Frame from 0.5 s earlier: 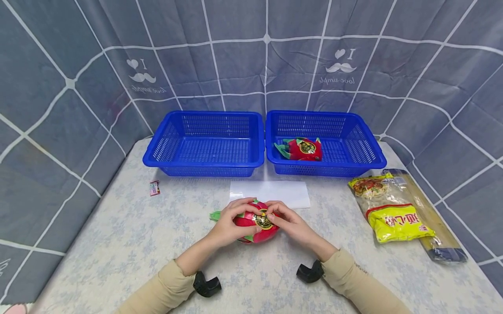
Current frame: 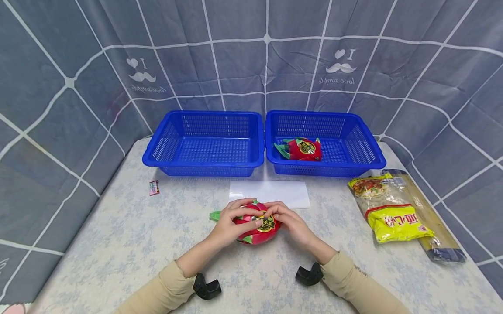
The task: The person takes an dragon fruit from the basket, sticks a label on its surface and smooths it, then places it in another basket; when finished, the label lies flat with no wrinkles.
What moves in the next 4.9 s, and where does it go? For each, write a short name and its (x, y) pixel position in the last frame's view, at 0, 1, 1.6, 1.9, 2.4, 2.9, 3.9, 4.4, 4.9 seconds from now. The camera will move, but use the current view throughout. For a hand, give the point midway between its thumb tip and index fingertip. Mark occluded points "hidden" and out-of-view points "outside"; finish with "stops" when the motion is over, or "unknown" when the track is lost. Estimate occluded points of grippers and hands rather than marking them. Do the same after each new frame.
right hand: (267, 217) (266, 218) (260, 224) (263, 223) (261, 224) (264, 220) (261, 218) (258, 223) (259, 226)

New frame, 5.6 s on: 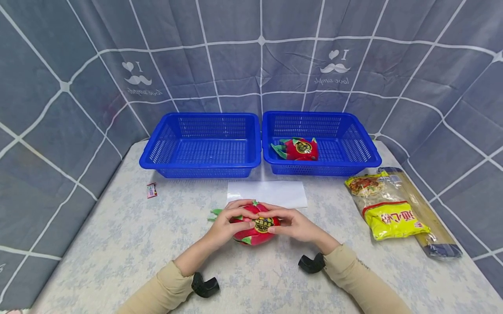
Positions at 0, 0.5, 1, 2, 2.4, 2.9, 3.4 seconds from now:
red dragon fruit with green tips: (251, 223) (251, 222) (251, 221) (252, 222) (252, 223) (264, 228) (321, 154)
left hand: (253, 222) (251, 221) (253, 219) (253, 220) (254, 220) (254, 211) (246, 179)
right hand: (262, 224) (264, 223) (261, 219) (261, 218) (260, 221) (279, 220) (345, 153)

